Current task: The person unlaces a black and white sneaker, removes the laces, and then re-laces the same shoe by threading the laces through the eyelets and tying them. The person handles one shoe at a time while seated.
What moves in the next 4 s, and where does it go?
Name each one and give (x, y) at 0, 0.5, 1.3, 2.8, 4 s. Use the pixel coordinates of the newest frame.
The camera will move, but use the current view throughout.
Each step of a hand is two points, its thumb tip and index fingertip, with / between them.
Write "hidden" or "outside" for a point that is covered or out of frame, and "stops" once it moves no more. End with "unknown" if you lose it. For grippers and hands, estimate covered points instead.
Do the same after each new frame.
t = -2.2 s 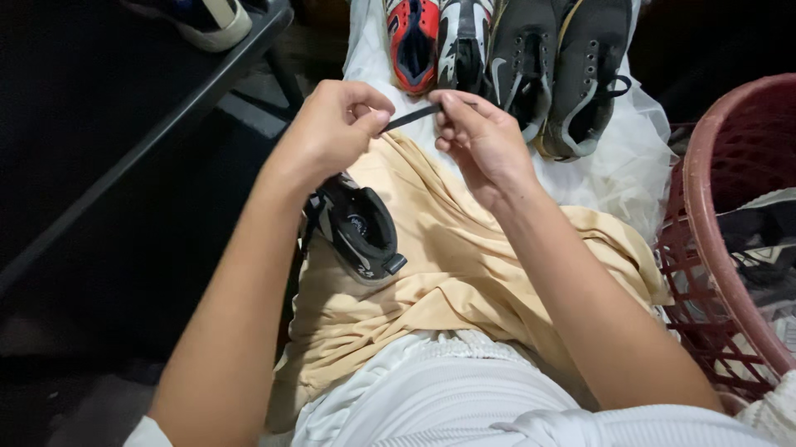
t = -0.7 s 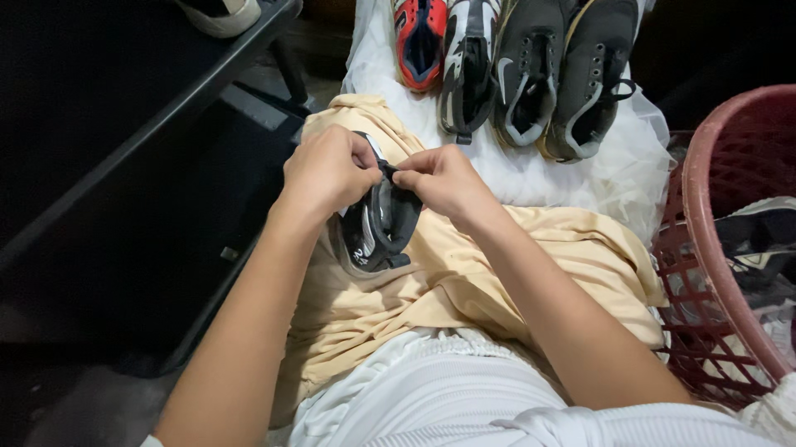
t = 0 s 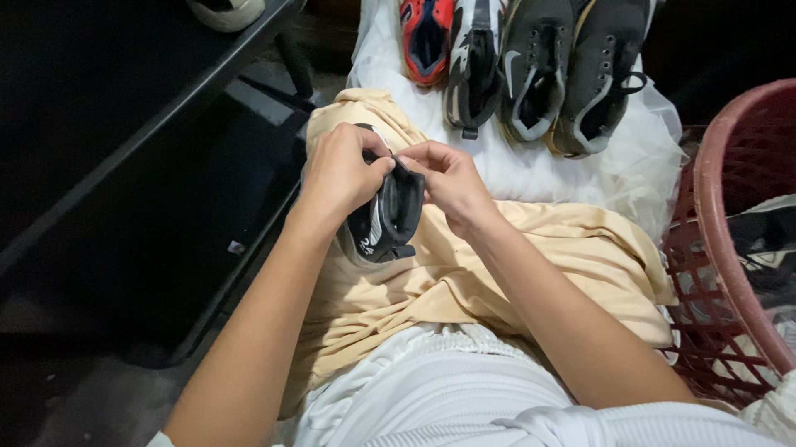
small black and white sneaker: (379, 205) (371, 204) (371, 207) (359, 191) (369, 174)
black shoelace: (393, 158) (458, 158) (438, 187) (379, 160) (517, 171)
left hand: (388, 165)/(382, 160) (372, 179)/(341, 141) (377, 181)/(352, 143) (337, 144)/(325, 155) (499, 150)/(499, 144)
right hand: (402, 162)/(397, 161) (559, 145)/(547, 145) (455, 186)/(451, 175) (398, 169)/(394, 173) (516, 155)/(511, 146)

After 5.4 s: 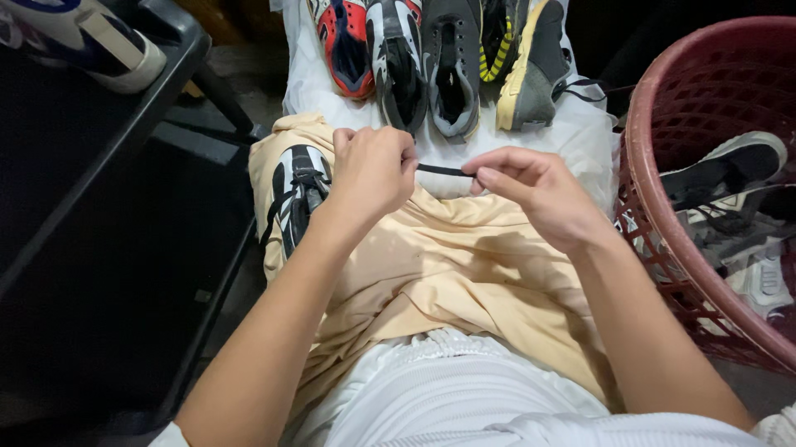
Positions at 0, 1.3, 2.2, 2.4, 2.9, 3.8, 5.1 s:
small black and white sneaker: (300, 199) (291, 224) (295, 228) (292, 229) (285, 221) (308, 204) (295, 213)
black shoelace: (442, 170) (331, 217) (339, 221) (341, 223) (312, 186) (303, 167) (290, 176)
left hand: (412, 160)/(411, 163) (274, 204)/(264, 197) (273, 204)/(273, 204) (263, 193)/(270, 202) (254, 189)/(249, 198) (278, 189)/(273, 188) (266, 184)/(264, 192)
right hand: (479, 178)/(466, 168) (278, 182)/(276, 181) (295, 202)/(294, 197) (286, 205)/(286, 201) (294, 218)/(339, 234) (334, 206)/(341, 211) (317, 189)/(330, 204)

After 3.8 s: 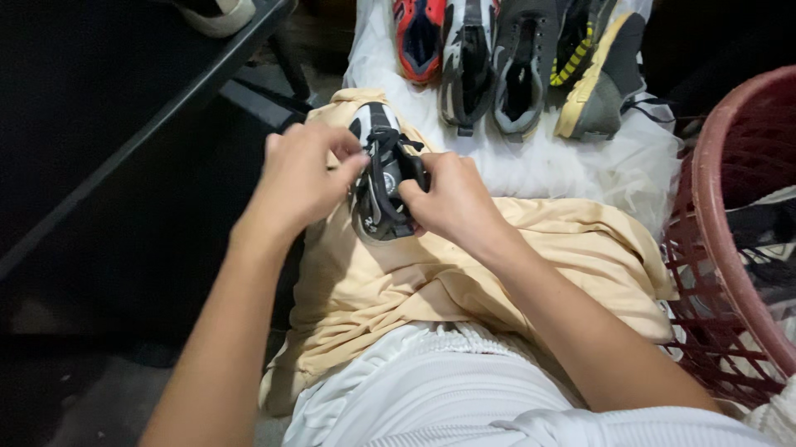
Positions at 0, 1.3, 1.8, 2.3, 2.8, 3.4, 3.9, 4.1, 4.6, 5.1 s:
small black and white sneaker: (383, 176) (370, 182) (364, 190) (360, 192) (367, 207) stops
black shoelace: (383, 140) (365, 147) (360, 155) (355, 155) (384, 135) (417, 121) (430, 118) (422, 124) (402, 106) (379, 161)
left hand: (356, 157)/(350, 155) (342, 151)/(337, 159) (334, 152)/(327, 163) (339, 156)/(330, 157) (381, 73)/(393, 80) (358, 135)/(358, 141) (392, 134)/(394, 134) (394, 129)/(385, 120) (397, 118)/(406, 119) (384, 133)/(381, 133)
right hand: (406, 184)/(408, 190) (393, 164)/(399, 182) (388, 173)/(392, 187) (377, 167)/(390, 179) (367, 143)/(367, 140) (481, 80)/(475, 75) (476, 96)/(474, 88) (464, 99)/(464, 96) (411, 104)/(408, 102) (387, 181)/(394, 164)

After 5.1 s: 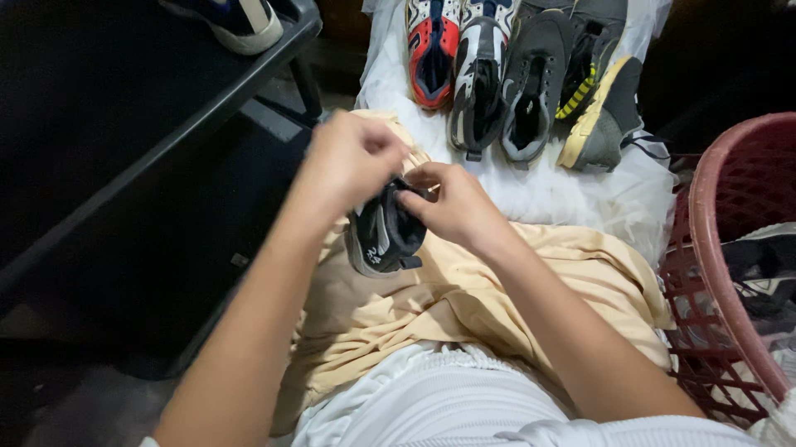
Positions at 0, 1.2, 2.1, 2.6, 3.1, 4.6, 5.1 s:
small black and white sneaker: (384, 223) (394, 218) (392, 207) (387, 210) (376, 210) (370, 176) (370, 176)
black shoelace: (396, 178) (405, 177) (434, 199) (434, 199) (426, 222) (502, 152) (534, 159)
left hand: (402, 152)/(399, 151) (400, 186)/(388, 177) (385, 185)/(356, 118) (384, 185)/(365, 147) (359, 173)/(349, 191) (471, 155)/(470, 154) (499, 171)/(494, 173)
right hand: (400, 197)/(405, 181) (421, 187)/(408, 183) (492, 197)/(493, 173) (452, 202)/(451, 198) (408, 183)/(408, 193) (537, 148)/(524, 140) (590, 150)/(572, 141)

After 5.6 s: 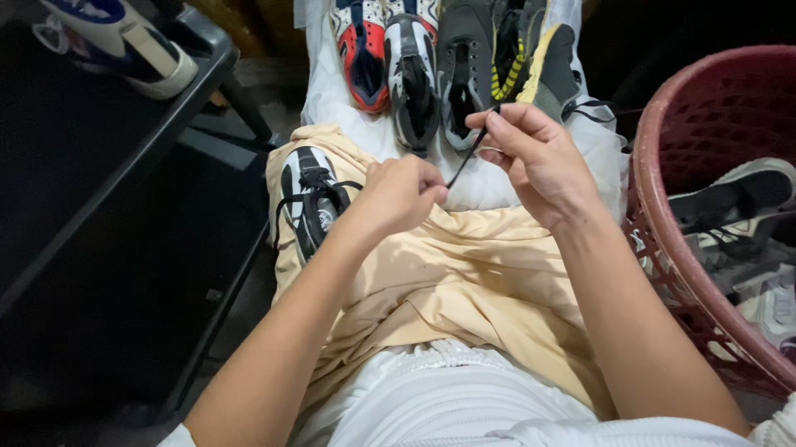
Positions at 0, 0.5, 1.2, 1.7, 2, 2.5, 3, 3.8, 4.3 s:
small black and white sneaker: (311, 201) (330, 219) (318, 214) (318, 218) (314, 215) (319, 217) stops
black shoelace: (465, 161) (382, 204) (311, 192) (302, 186) (334, 185) (272, 210) (311, 188) (304, 204) (300, 214)
left hand: (439, 193)/(436, 194) (332, 183)/(304, 170) (294, 204)/(305, 210) (292, 190)/(305, 207) (284, 191)/(278, 200) (222, 157)/(217, 161) (301, 205)/(294, 206) (259, 198)/(273, 208) (277, 201)/(290, 219)
right hand: (498, 121)/(489, 119) (360, 160)/(353, 152) (330, 205)/(323, 194) (319, 208)/(320, 200) (321, 214)/(342, 170) (336, 208)/(361, 218) (328, 213)/(356, 220) (345, 209)/(345, 212) (349, 209)/(348, 215)

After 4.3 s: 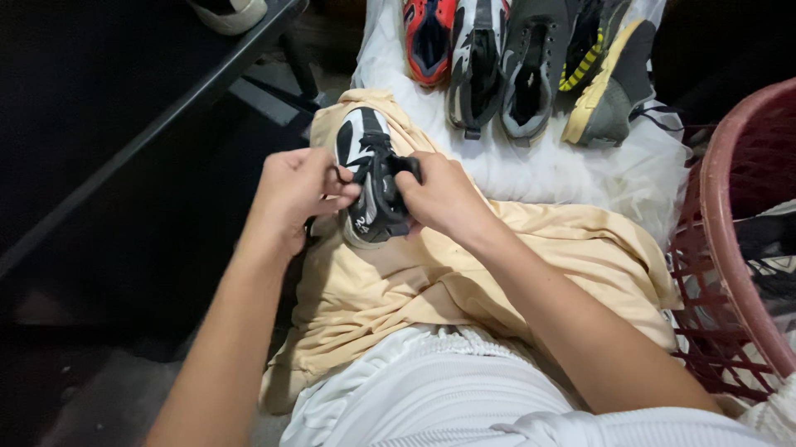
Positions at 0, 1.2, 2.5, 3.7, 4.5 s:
small black and white sneaker: (374, 178) (375, 191) (375, 191) (387, 190) (387, 189)
black shoelace: (352, 173) (393, 133) (400, 122) (400, 153) (402, 153)
left hand: (332, 156)/(342, 176) (381, 105)/(392, 103) (391, 110)/(395, 93) (389, 154)/(379, 152) (396, 160)/(385, 158)
right hand: (403, 176)/(398, 182) (405, 134)/(387, 111) (428, 103)/(423, 95) (423, 159)/(410, 164) (421, 153)/(410, 162)

